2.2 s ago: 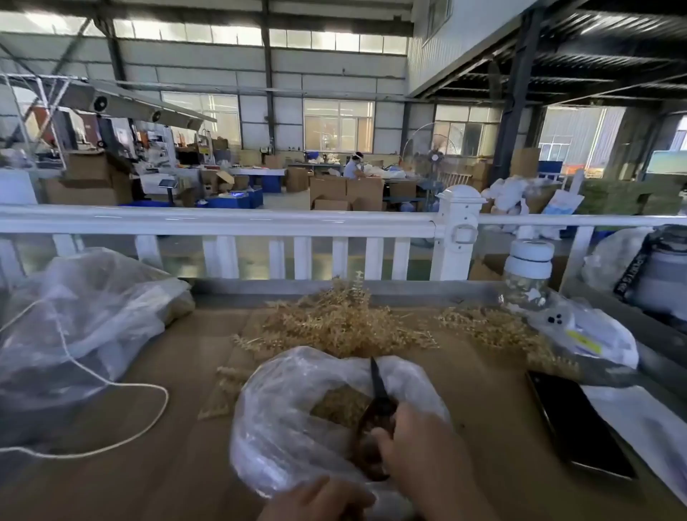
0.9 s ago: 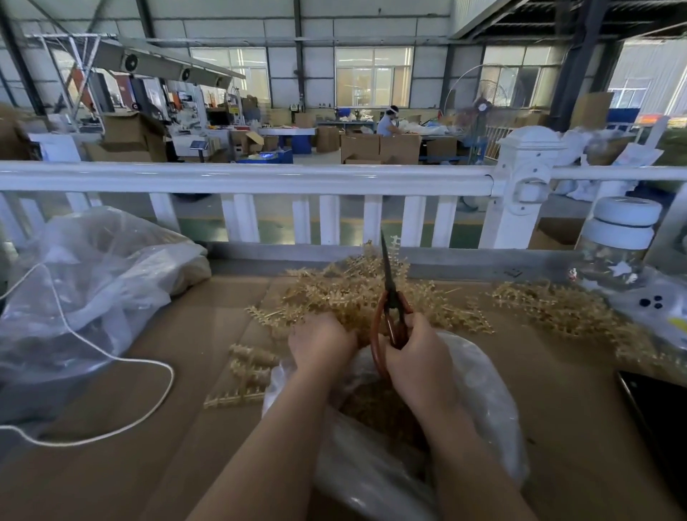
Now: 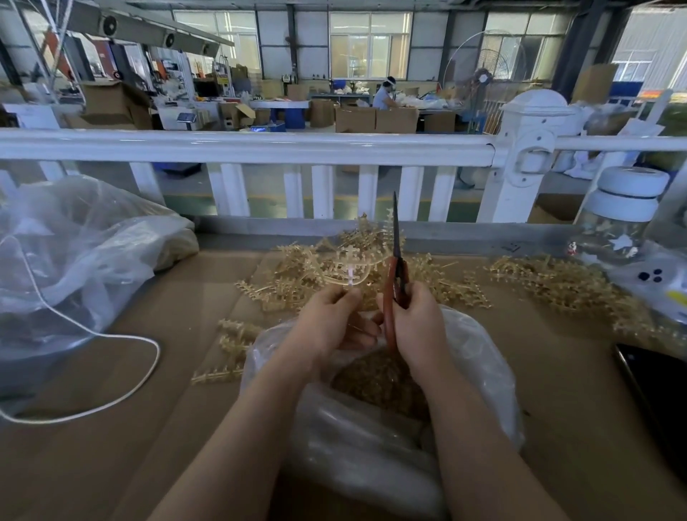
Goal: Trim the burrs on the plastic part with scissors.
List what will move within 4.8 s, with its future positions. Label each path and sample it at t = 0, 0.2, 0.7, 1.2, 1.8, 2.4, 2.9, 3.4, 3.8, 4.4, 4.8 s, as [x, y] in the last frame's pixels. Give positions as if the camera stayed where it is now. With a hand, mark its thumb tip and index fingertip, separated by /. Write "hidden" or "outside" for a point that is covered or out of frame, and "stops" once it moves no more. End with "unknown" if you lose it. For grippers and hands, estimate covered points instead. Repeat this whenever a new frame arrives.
red-handled scissors: [397, 269] [398, 270] [415, 257] [414, 250] [399, 254] [418, 256] [410, 256] [389, 256] [379, 274] [373, 275] [375, 285]
golden plastic sprig: [349, 271] [347, 272] [366, 287] [361, 284] [352, 290] [351, 274] [353, 282] [338, 271] [347, 284] [327, 281] [322, 283]
left hand: [357, 289]/[362, 306] [357, 290]/[364, 303] [338, 288]/[349, 269] [346, 281]/[350, 276] [370, 300]/[351, 315] [335, 289]/[343, 290] [343, 289]/[347, 272] [336, 271]/[333, 264] [352, 301]/[355, 299] [333, 286]/[329, 282] [331, 291]/[327, 282]
right hand: [380, 287]/[386, 293] [380, 288]/[387, 294] [387, 267]/[382, 272] [369, 290]/[390, 281] [365, 293]/[381, 287] [368, 286]/[386, 284] [360, 290]/[376, 286] [351, 289]/[371, 287] [355, 292]/[381, 300] [345, 304]/[378, 295] [346, 315]/[378, 303]

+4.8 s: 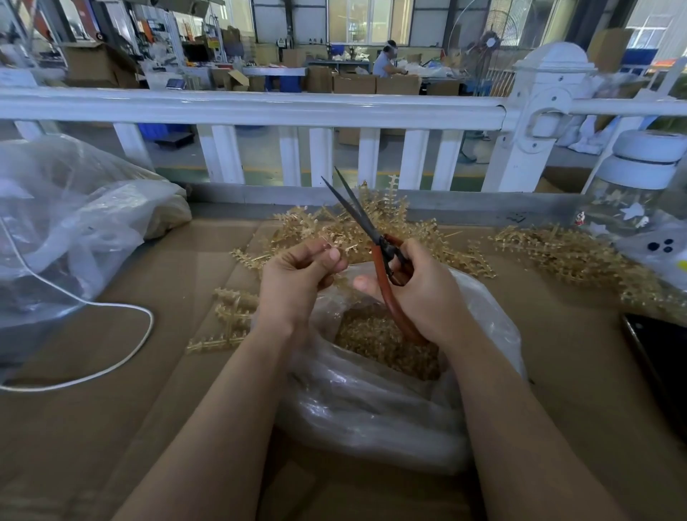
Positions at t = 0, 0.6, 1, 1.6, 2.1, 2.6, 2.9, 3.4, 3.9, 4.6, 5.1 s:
red-handled scissors: [383, 248] [374, 260] stops
right hand: [353, 279]/[385, 268] [350, 296]/[385, 277] [347, 302]/[380, 275] [347, 304]/[387, 287] [351, 300]/[391, 288] [354, 294]/[392, 279] [352, 294]/[395, 283] [351, 300]/[395, 287] [353, 294]/[395, 281] [351, 299]/[394, 286] [348, 293]/[390, 285]

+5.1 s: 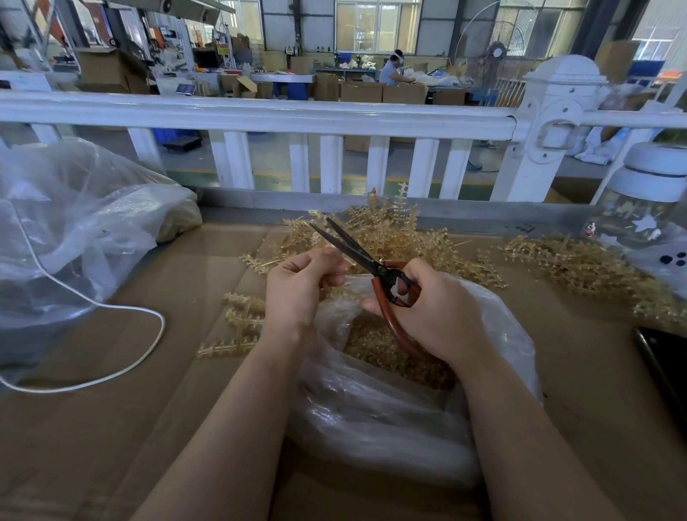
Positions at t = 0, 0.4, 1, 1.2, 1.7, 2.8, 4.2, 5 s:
red-handled scissors: [382, 272] [402, 250] [405, 245] [404, 245] [387, 268] [384, 272] [384, 271] [399, 255]
golden plastic sprig: [337, 247] [348, 252] [366, 254] [367, 253] [342, 257] [341, 261] [339, 260] [353, 262]
left hand: [338, 257]/[346, 259] [355, 262]/[358, 265] [363, 257]/[349, 235] [365, 259]/[369, 257] [340, 251]/[345, 261] [346, 259]/[347, 265] [343, 252]/[350, 259] [349, 258]/[353, 267]
right hand: [359, 302]/[401, 295] [380, 278]/[400, 278] [373, 279]/[388, 265] [373, 281]/[389, 266] [360, 300]/[399, 286] [360, 303]/[398, 290] [362, 301]/[396, 285] [371, 273]/[393, 275]

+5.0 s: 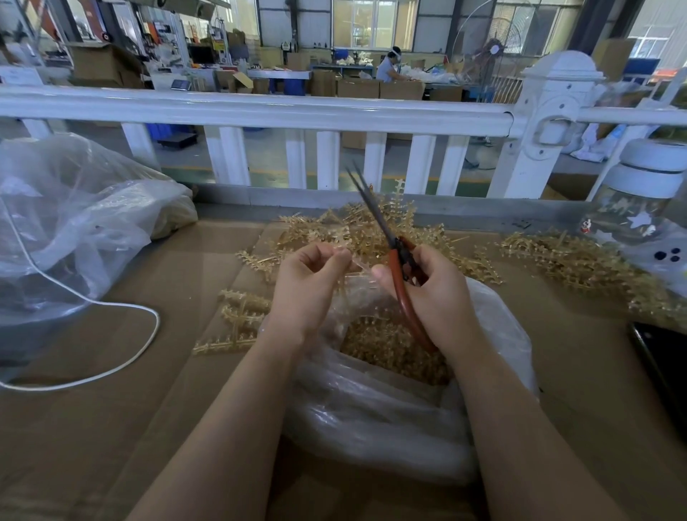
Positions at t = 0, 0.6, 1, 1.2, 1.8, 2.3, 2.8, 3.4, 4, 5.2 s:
red-handled scissors: [396, 250] [385, 250] [381, 255] [378, 260] [374, 271] [376, 271] [377, 269] [377, 266] [378, 267] [451, 226]
golden plastic sprig: [350, 258] [354, 265] [343, 259] [337, 256] [331, 255] [332, 254] [335, 254] [340, 254] [339, 254] [370, 262]
left hand: [346, 253]/[350, 263] [352, 248]/[354, 258] [337, 248]/[344, 253] [328, 246]/[335, 250] [323, 253]/[339, 248] [324, 252]/[335, 248] [333, 253]/[345, 248] [337, 252]/[348, 253] [337, 252]/[348, 253] [350, 234]/[322, 232]
right hand: [368, 268]/[390, 271] [373, 282]/[387, 274] [358, 278]/[395, 275] [348, 292]/[387, 277] [349, 299]/[386, 281] [350, 300]/[391, 286] [353, 294]/[393, 284] [349, 296]/[393, 287] [351, 296]/[399, 290] [405, 252]/[426, 251]

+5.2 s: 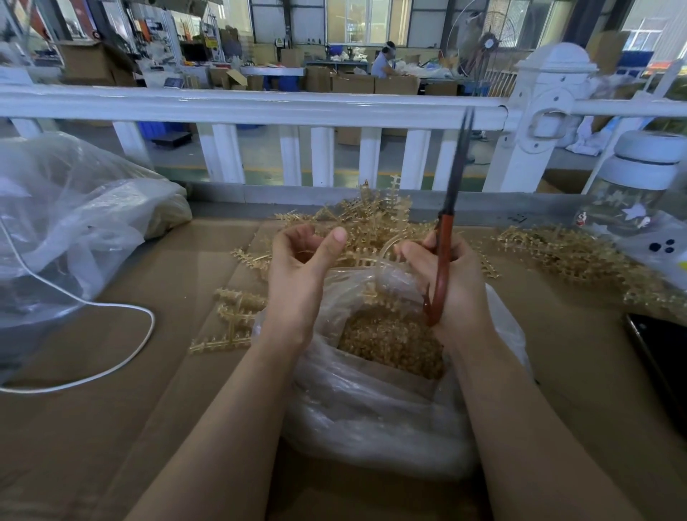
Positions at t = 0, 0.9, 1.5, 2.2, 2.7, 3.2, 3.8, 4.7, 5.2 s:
red-handled scissors: [445, 220] [435, 222] [411, 227] [370, 269] [370, 268] [371, 267] [374, 262] stops
golden plastic sprig: [365, 258] [367, 255] [348, 242] [313, 232] [312, 231] [313, 230] [316, 233] [311, 236] [310, 236]
left hand: [344, 230]/[317, 228] [368, 261]/[377, 271] [353, 255]/[344, 258] [323, 248]/[321, 241] [324, 249]/[323, 238] [326, 248]/[321, 244] [336, 252]/[339, 252] [334, 254]/[330, 246] [337, 259]/[335, 253]
right hand: [400, 247]/[421, 246] [388, 253]/[410, 251] [373, 248]/[395, 252] [345, 296]/[375, 272] [344, 298]/[379, 277] [344, 299]/[385, 284] [348, 292]/[391, 277] stops

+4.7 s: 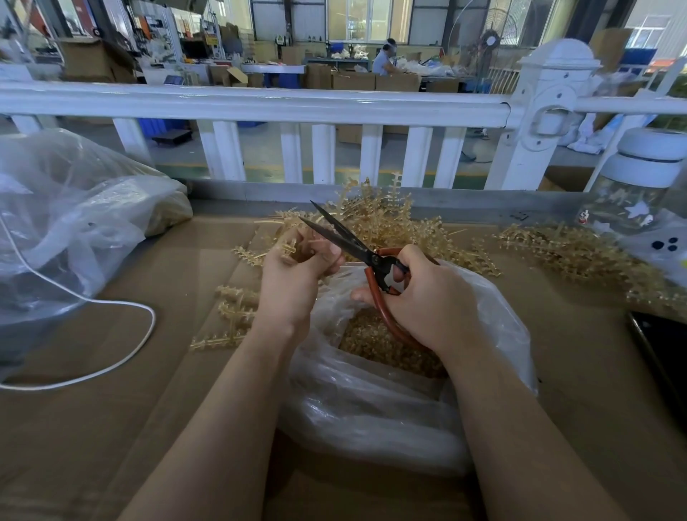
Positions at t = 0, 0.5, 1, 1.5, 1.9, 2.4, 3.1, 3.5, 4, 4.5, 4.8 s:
red-handled scissors: [377, 262] [378, 261] [377, 261] [378, 254] [386, 243] [386, 242] [372, 262] stops
golden plastic sprig: [312, 233] [311, 234] [312, 234] [316, 235] [332, 246] [324, 243] [302, 229] [300, 227] [301, 223] [304, 218] [301, 217]
left hand: [335, 252]/[331, 243] [339, 257]/[336, 251] [336, 254]/[335, 245] [334, 244]/[338, 247] [356, 257]/[350, 256] [340, 243]/[343, 246] [315, 240]/[310, 240] [315, 240]/[317, 235] [319, 236]/[319, 228] [318, 234]/[319, 220] [317, 234]/[316, 220]
right hand: [352, 290]/[392, 275] [354, 290]/[395, 274] [353, 289]/[396, 279] [354, 280]/[395, 282] [364, 269]/[370, 270] [361, 263]/[375, 271] [349, 287]/[377, 272] [351, 282]/[381, 277] [350, 280]/[387, 280] stops

